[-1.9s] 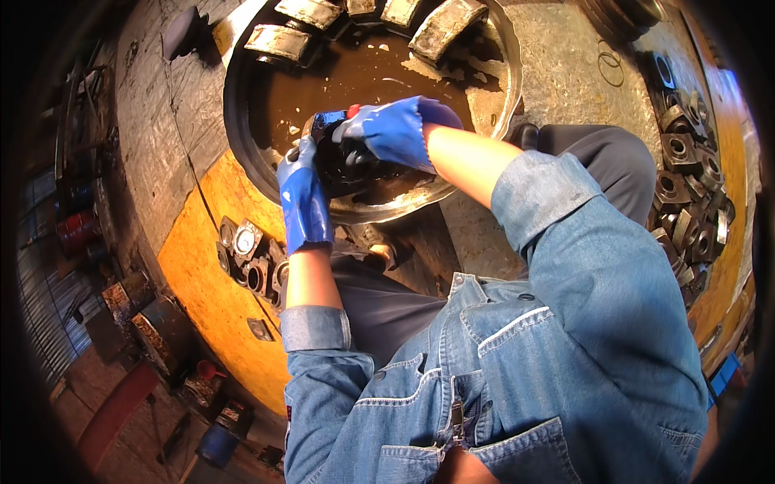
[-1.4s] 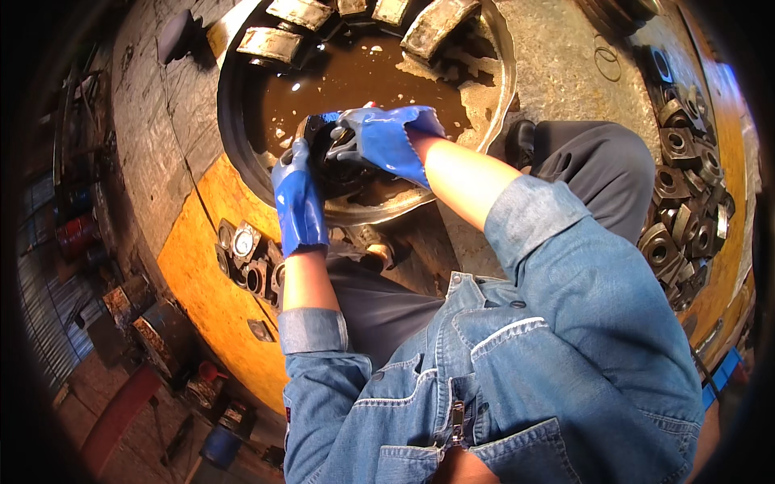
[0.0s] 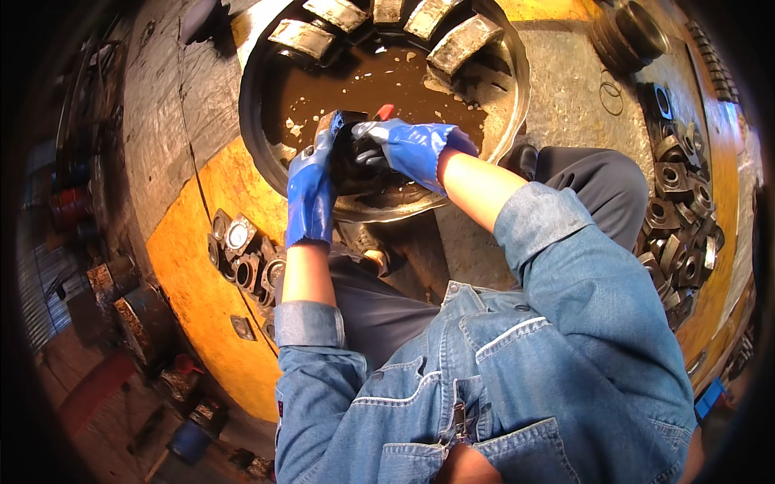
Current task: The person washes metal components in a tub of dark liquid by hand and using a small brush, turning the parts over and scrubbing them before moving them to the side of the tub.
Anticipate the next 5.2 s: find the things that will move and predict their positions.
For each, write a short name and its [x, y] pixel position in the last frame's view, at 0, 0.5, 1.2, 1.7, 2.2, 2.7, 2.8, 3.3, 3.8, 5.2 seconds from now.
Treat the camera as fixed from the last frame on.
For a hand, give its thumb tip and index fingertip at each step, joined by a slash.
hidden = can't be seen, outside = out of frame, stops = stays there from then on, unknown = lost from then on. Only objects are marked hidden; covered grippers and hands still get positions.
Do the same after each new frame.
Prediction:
metal block with round bore: [351, 157] [349, 148] [347, 147] [342, 145] [338, 148] [346, 146] stops
brush with red-tipped handle: [369, 122] [360, 137] [371, 126] [377, 123] [381, 144] [402, 124] [408, 121] [393, 135] [407, 117] [404, 125]
left hand: [327, 127]/[342, 142] [334, 130]/[336, 146] [341, 127]/[336, 139] [334, 131]/[336, 138] [348, 128]/[352, 134] [361, 131]/[346, 137] [364, 128]/[348, 134] [364, 127]/[352, 133] [364, 124]/[356, 130] [361, 129]/[348, 135]
right hand: [359, 129]/[350, 138] [356, 152]/[360, 146] [369, 149]/[375, 135] [386, 103]/[375, 109] [384, 140]/[380, 131] [390, 135]/[405, 131] [391, 138]/[404, 132] [394, 148]/[395, 133] [397, 130]/[403, 124] [394, 139]/[405, 137]

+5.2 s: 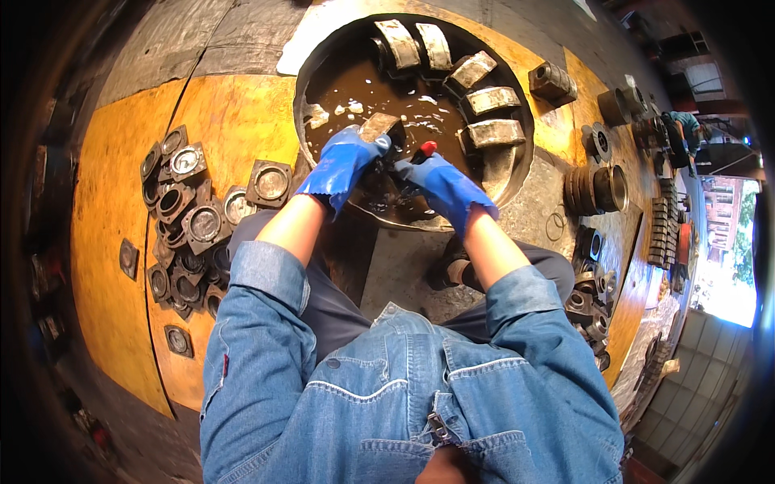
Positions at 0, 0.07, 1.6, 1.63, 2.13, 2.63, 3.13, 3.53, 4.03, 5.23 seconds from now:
metal block with round bore: [383, 145] [386, 145] [413, 151] [417, 151] [407, 150] [406, 152] [406, 152] [396, 147] [380, 156] [414, 150]
brush with red-tipped handle: [414, 161] [419, 166] [446, 162] [448, 163] [458, 148] [439, 159] [436, 112] [444, 111] [410, 118] [442, 135]
left hand: [388, 141]/[365, 139] [392, 141]/[369, 137] [391, 176]/[391, 137] [391, 177]/[391, 138] [390, 175]/[388, 135] [359, 88]/[372, 94] [373, 88]/[382, 99] [402, 135]/[414, 153] [399, 177]/[406, 172] [415, 176]/[391, 181]
right hand: [402, 166]/[406, 170] [409, 166]/[409, 173] [437, 156]/[432, 161] [435, 157]/[433, 166] [462, 147]/[449, 140] [424, 158]/[422, 167] [445, 109]/[431, 112] [445, 108]/[431, 112] [403, 116]/[409, 126] [433, 145]/[425, 136]

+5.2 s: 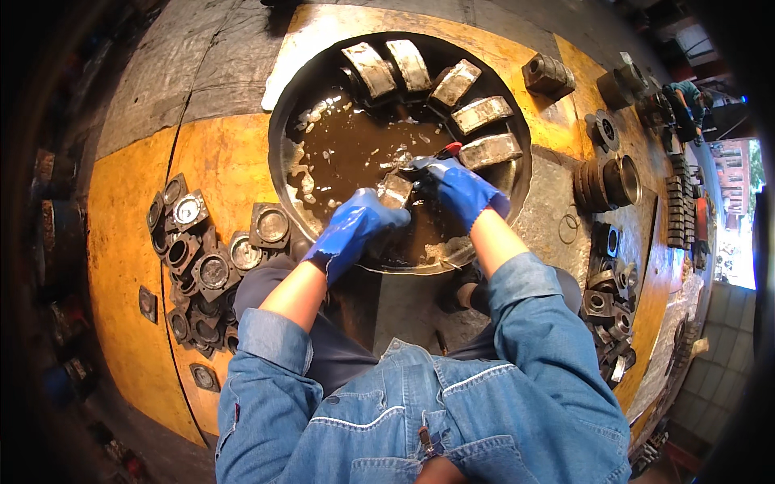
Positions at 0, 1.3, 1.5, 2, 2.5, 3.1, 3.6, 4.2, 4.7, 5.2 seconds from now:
metal block with round bore: [394, 196] [407, 194] [400, 185] [373, 199] [364, 195] [346, 195] [358, 198] [360, 194] [358, 194] [369, 191]
brush with red-tipped handle: [431, 161] [446, 174] [469, 174] [425, 163] [419, 165] [367, 207] [399, 221] [401, 192] [401, 188] [396, 151]
left hand: [403, 215]/[382, 221] [411, 218]/[397, 210] [412, 205]/[407, 202] [358, 184]/[366, 187] [344, 186]/[358, 185] [325, 169]/[333, 177] [339, 172]/[344, 171] [342, 178]/[354, 168] [345, 183]/[353, 167] [351, 183]/[349, 171]
right hand: [423, 173]/[414, 164] [431, 173]/[433, 185] [458, 172]/[450, 180] [434, 172]/[417, 163] [403, 160]/[404, 163] [354, 204]/[352, 204] [397, 218]/[390, 211] [392, 187]/[388, 197] [391, 193]/[391, 198] [394, 147]/[386, 141]

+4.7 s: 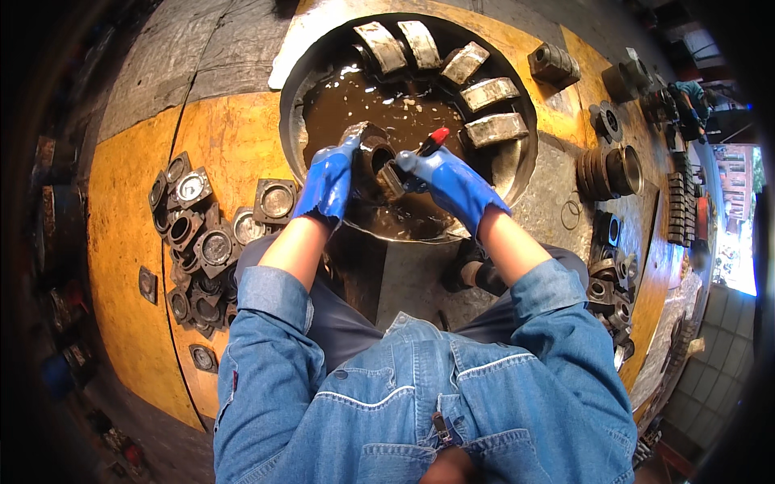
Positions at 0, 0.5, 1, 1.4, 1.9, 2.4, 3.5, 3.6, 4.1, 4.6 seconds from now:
brush with red-tipped handle: [413, 160] [411, 121] [440, 181] [444, 160] [447, 167] [432, 131] [434, 137] [421, 125] [403, 208] [419, 132]
left hand: [358, 153]/[366, 138] [364, 152]/[362, 141] [359, 135]/[362, 147] [358, 143]/[362, 140] [363, 155]/[362, 141] [359, 138]/[368, 143] [357, 146]/[359, 136] [358, 148]/[361, 135] [351, 134]/[361, 149] [355, 133]/[367, 148]
right hand: [403, 164]/[402, 170] [410, 116]/[402, 112] [429, 171]/[422, 175] [433, 171]/[430, 160] [434, 166]/[425, 169] [428, 137]/[424, 137] [438, 151]/[426, 132] [423, 142]/[414, 123] [401, 207]/[396, 199] [415, 138]/[413, 132]

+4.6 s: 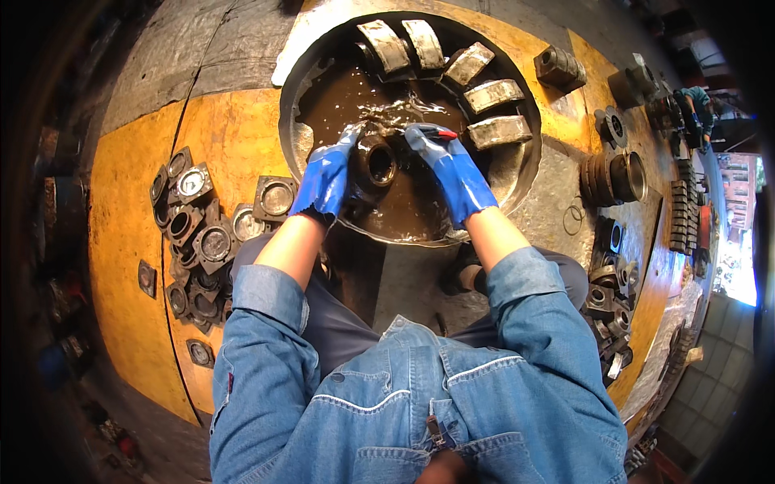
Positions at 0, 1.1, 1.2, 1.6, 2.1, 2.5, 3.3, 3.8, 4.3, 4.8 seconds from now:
metal block with round bore: [374, 162] [380, 160] [371, 161] [385, 160] [410, 162] [429, 166] [386, 179] [403, 173] [399, 167] [380, 164]
brush with red-tipped handle: [419, 133] [426, 147] [414, 157] [432, 162] [441, 158] [464, 169] [452, 158] [432, 157] [440, 152] [448, 153]
left hand: [354, 132]/[365, 148] [363, 133]/[373, 146] [362, 135]/[369, 148] [390, 137]/[372, 142] [426, 147]/[409, 147] [437, 172]/[415, 134] [359, 216]/[362, 163] [400, 196]/[383, 162] [401, 195]/[386, 159] [380, 196]/[350, 165]
right hand: [415, 139]/[412, 133] [440, 140]/[425, 135] [431, 149]/[416, 147] [426, 158]/[424, 152] [431, 154]/[426, 151] [447, 159]/[446, 160] [439, 158]/[438, 159] [425, 154]/[413, 157] [429, 146]/[422, 146] [437, 153]/[435, 160]

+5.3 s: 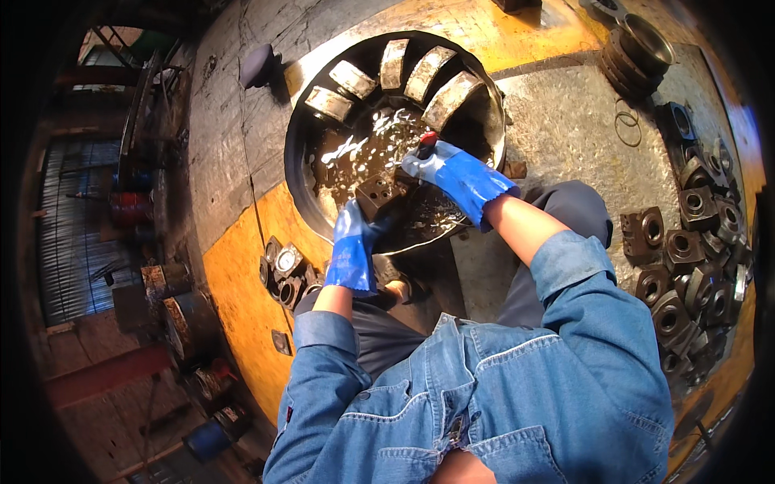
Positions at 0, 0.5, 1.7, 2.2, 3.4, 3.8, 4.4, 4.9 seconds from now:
brush with red-tipped handle: [420, 152] [427, 148] [405, 140] [398, 149] [396, 141] [398, 147] [420, 139] [403, 142]
right hand: [409, 162]/[416, 157] [417, 148]/[417, 147] [403, 138]/[413, 145] [390, 167]/[401, 168] [384, 157]/[396, 163] [389, 169]/[396, 171] [409, 156]/[420, 158] [388, 159]/[400, 167]

